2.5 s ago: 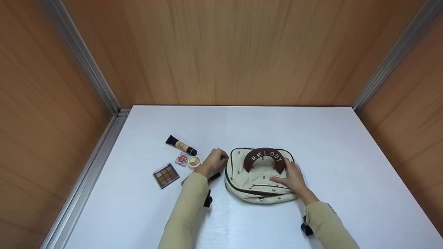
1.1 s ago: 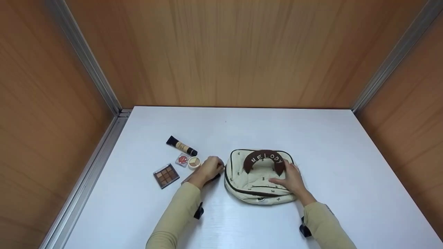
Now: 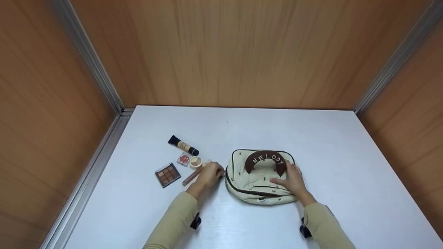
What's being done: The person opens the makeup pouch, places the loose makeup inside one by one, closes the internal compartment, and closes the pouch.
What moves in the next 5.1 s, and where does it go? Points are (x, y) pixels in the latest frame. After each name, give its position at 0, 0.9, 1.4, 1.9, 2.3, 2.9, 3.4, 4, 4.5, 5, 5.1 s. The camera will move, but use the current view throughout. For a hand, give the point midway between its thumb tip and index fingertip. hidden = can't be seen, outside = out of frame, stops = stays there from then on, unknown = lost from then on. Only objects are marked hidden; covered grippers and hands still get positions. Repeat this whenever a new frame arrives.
left hand: (220, 172) (221, 178) (222, 181) (223, 183) (223, 185) (226, 190) (230, 194) (233, 196) (236, 198) stops

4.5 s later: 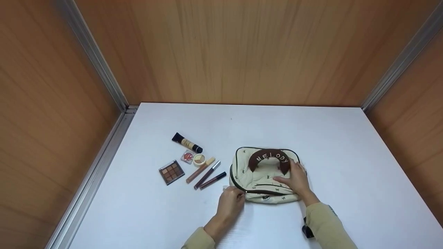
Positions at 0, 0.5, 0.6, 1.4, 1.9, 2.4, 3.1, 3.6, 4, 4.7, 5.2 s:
left hand: (240, 196) (242, 197) (242, 197) (249, 197) (254, 199) (260, 200) (270, 202) (272, 203) (273, 204) (269, 191) (262, 173)

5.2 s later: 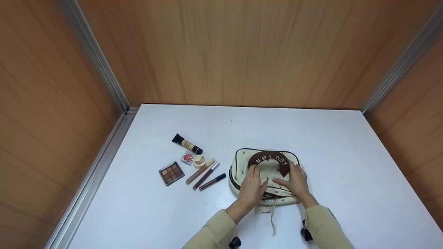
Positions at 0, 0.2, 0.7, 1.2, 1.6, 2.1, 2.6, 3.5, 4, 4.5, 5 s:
left hand: (261, 175) (258, 168) (253, 162) (251, 163) (250, 164) stops
right hand: (276, 169) (276, 169) (276, 170) (276, 169) (276, 169) (276, 170) (275, 169) (282, 173) (279, 182) (277, 192) (273, 198)

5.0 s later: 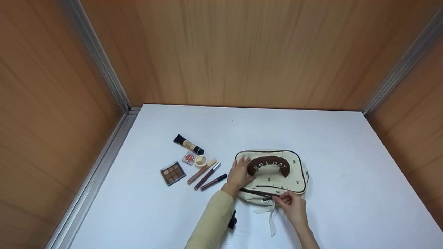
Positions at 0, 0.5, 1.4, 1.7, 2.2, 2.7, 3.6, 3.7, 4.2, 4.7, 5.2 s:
right hand: (274, 198) (273, 201) (275, 202) (277, 202) (282, 202) (289, 201) (300, 196) (301, 195) (306, 191) (309, 184) (311, 177)

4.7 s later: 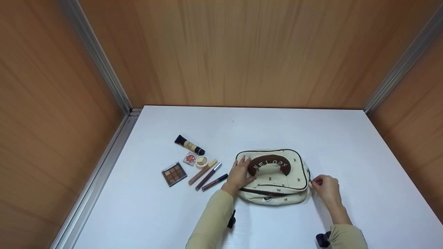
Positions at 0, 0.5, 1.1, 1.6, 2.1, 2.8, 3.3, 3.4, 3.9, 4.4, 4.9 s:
right hand: (310, 182) (311, 176) (309, 168) (305, 163) (301, 159) (298, 156) (297, 156) (297, 156) (299, 157) (301, 159) (300, 163)

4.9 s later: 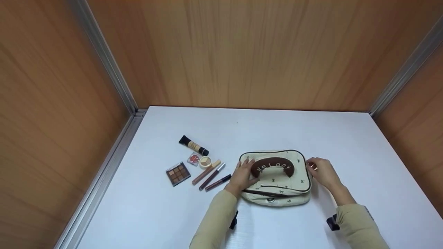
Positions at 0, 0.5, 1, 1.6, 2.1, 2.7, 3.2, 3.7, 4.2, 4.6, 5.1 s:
right hand: (304, 165) (299, 173) (288, 183) (284, 189) (284, 191) (285, 191) (286, 189) (287, 185) (289, 177) (291, 168) (292, 156)

